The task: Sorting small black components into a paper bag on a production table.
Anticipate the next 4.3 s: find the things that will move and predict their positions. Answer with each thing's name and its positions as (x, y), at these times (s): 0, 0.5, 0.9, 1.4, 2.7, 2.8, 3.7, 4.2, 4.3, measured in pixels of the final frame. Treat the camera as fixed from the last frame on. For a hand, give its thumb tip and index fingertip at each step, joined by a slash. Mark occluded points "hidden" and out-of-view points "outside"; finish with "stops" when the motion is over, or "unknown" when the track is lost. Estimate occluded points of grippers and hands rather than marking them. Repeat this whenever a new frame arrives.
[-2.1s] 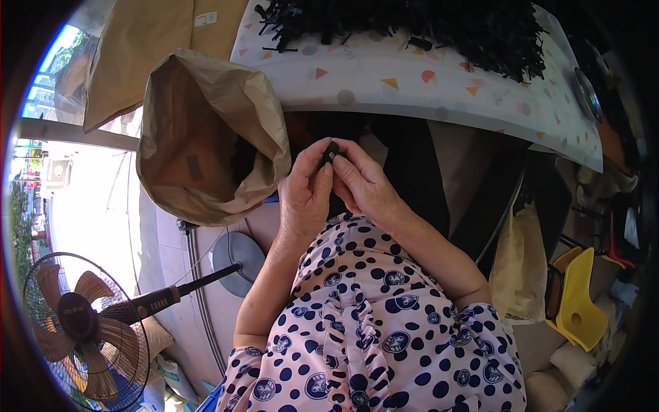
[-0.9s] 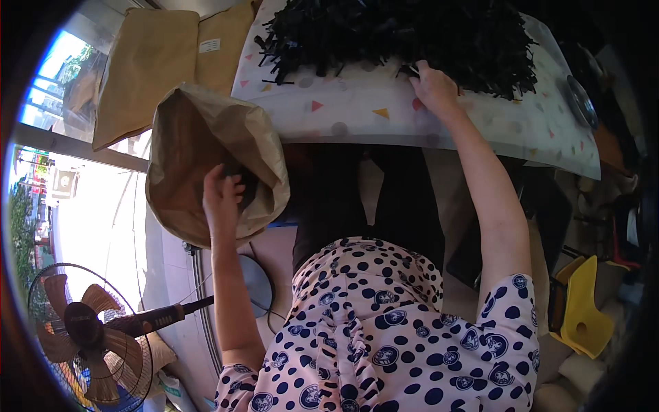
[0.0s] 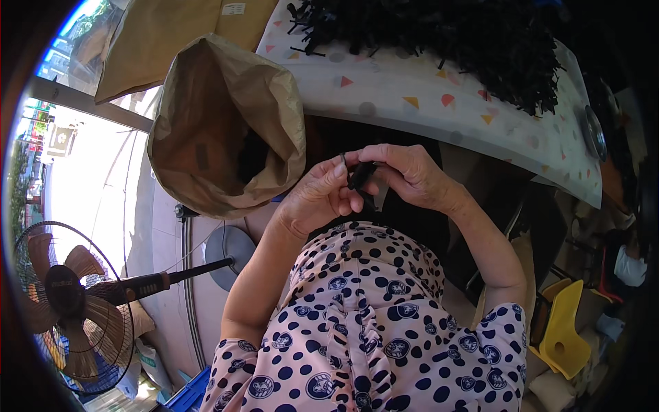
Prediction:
small metal trimming knife: (408, 116) (362, 172) (356, 174) (357, 156) (355, 165) (354, 165) (507, 92) hidden hidden
small black plastic part: (361, 174) (361, 172) (357, 175) (340, 156) (360, 165) (362, 164) (218, 143) hidden hidden
left hand: (340, 159)/(364, 153) (361, 183)/(356, 157) (351, 185)/(347, 161) (330, 155)/(325, 133) (344, 173)/(350, 148) (346, 173)/(351, 147) (212, 150)/(208, 134) (258, 147)/(255, 131) (267, 146)/(264, 129)
right hand: (377, 171)/(360, 155) (370, 178)/(367, 179) (360, 178)/(357, 178) (363, 157)/(354, 153) (361, 167)/(344, 156) (361, 164)/(344, 153) (498, 98)/(506, 90) (477, 92)/(479, 93) (475, 91)/(477, 92)

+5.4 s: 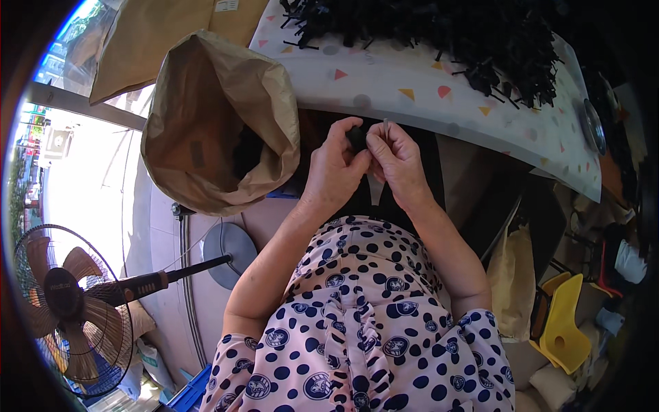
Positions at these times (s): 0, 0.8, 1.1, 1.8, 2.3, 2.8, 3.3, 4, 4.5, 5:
small metal trimming knife: (386, 127) (360, 153) (359, 147) (380, 143) (376, 142) (354, 152) (345, 150) (482, 104) (373, 163) (369, 162)
small black plastic part: (356, 138) (351, 154) (351, 149) (359, 164) (357, 157) (350, 150) (342, 153) hidden hidden hidden
small black plastic part: hidden hidden hidden hidden hidden hidden hidden (471, 91) (354, 148) (350, 152)
left hand: (367, 153)/(359, 124) (357, 166)/(353, 145) (354, 159)/(354, 138) (354, 161)/(367, 137) (353, 171)/(358, 140) (346, 164)/(349, 136) (332, 158)/(342, 134) (267, 139)/(247, 112) (366, 162)/(353, 126) (360, 166)/(354, 138)
right hand: (373, 132)/(368, 139) (364, 156)/(359, 158) (361, 152)/(357, 151) (373, 151)/(360, 148) (367, 150)/(356, 141) (360, 151)/(343, 143) (350, 149)/(340, 141) (473, 108)/(475, 104) (367, 164)/(363, 161) (377, 170)/(374, 168)

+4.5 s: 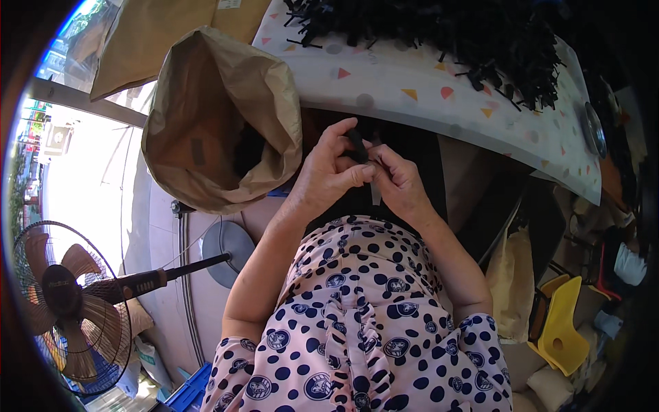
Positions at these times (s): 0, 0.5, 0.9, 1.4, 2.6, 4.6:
small metal trimming knife: (375, 162) (371, 161) (369, 161) (369, 161) (391, 151) (390, 140)
small black plastic part: (356, 146) (353, 151) (360, 159) (360, 161) (366, 169) hidden
left hand: (369, 161)/(355, 125) (362, 165)/(356, 137) (364, 172)/(366, 149) (360, 172)/(362, 152) (367, 179)/(374, 152) (380, 144)/(377, 123)
right hand: (369, 163)/(365, 159) (379, 169)/(375, 167) (378, 167)/(371, 169) (373, 167)/(367, 170) (374, 162)/(367, 152) (388, 152)/(388, 147)

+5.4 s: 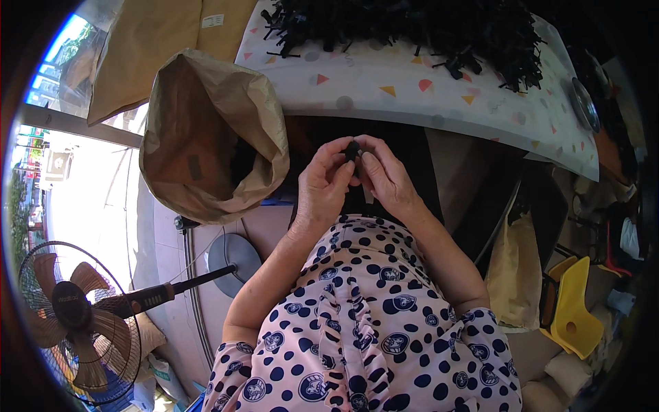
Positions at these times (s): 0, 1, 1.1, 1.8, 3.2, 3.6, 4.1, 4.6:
small metal trimming knife: (360, 153) (347, 151) (348, 151) (347, 157) (360, 156) (336, 172) (327, 168) (468, 76)
small black plastic part: (352, 150) (343, 151) (344, 150) (344, 156) (342, 173) (327, 170) (319, 171) (206, 150)
left hand: (352, 165)/(350, 144) (344, 165)/(343, 143) (346, 163)/(343, 142) (344, 167)/(344, 144) (346, 188)/(349, 155) (334, 181)/(331, 160) (322, 180)/(321, 164) (212, 153)/(204, 139)
right hand: (370, 154)/(357, 143) (349, 159)/(338, 151) (349, 159)/(337, 151) (353, 156)/(339, 146) (345, 169)/(349, 173) (341, 173)/(340, 183) (330, 172)/(328, 178) (455, 77)/(470, 78)

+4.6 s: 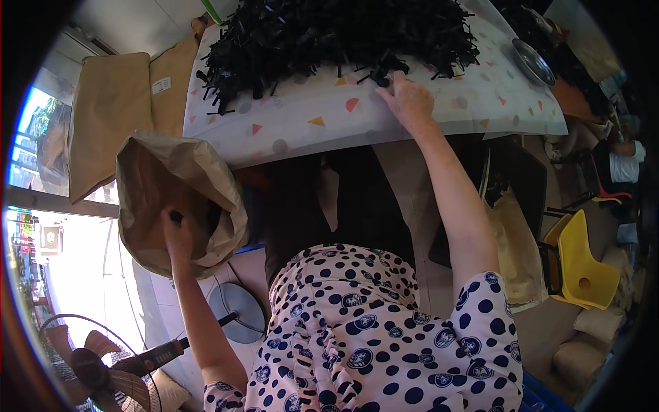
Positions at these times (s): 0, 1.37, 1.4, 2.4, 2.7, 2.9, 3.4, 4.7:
small metal trimming knife: (392, 80) hidden hidden (292, 209) (288, 206) (285, 204) (300, 189) (275, 214)
small black plastic part: (382, 79) (276, 229) (278, 228) (282, 209) (278, 207) (275, 209) (271, 215) (271, 214)
left hand: (182, 218)/(172, 207) (278, 220)/(292, 209) (282, 221)/(292, 209) (291, 216)/(287, 198) (282, 212)/(284, 196) (280, 213)/(280, 197) (273, 214)/(275, 197) (278, 222)/(269, 208)
right hand: (379, 87)/(395, 82) (311, 215)/(291, 207) (310, 215)/(291, 207) (295, 210)/(285, 199) (288, 208)/(280, 200) (290, 202)/(282, 198) (287, 203)/(287, 203) (280, 214)/(280, 219)

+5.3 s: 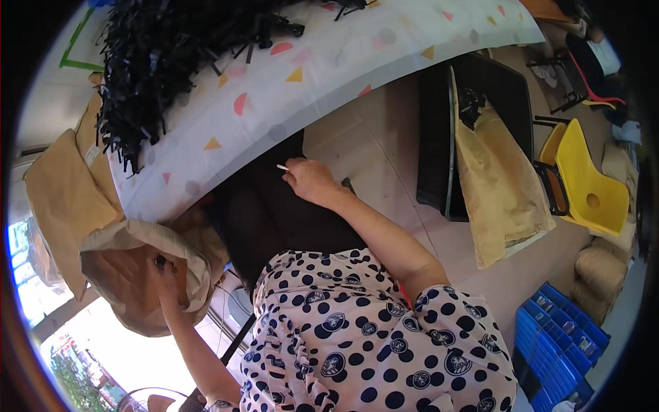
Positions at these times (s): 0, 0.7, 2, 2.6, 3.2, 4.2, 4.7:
small metal trimming knife: (284, 168) hidden (306, 216) (290, 214) (292, 213) (289, 211) (286, 213)
left hand: (166, 262)/(159, 256) (230, 231)/(229, 223) (312, 217)/(320, 229) (296, 217)/(303, 226) (300, 213)/(309, 220) (298, 214)/(303, 216) (296, 214)/(300, 217)
right hand: (286, 176)/(294, 171) (302, 256)/(306, 249) (335, 137)/(336, 136) (320, 138)/(326, 139) (324, 133)/(330, 137) (334, 139)/(340, 141) (324, 130)/(328, 133)

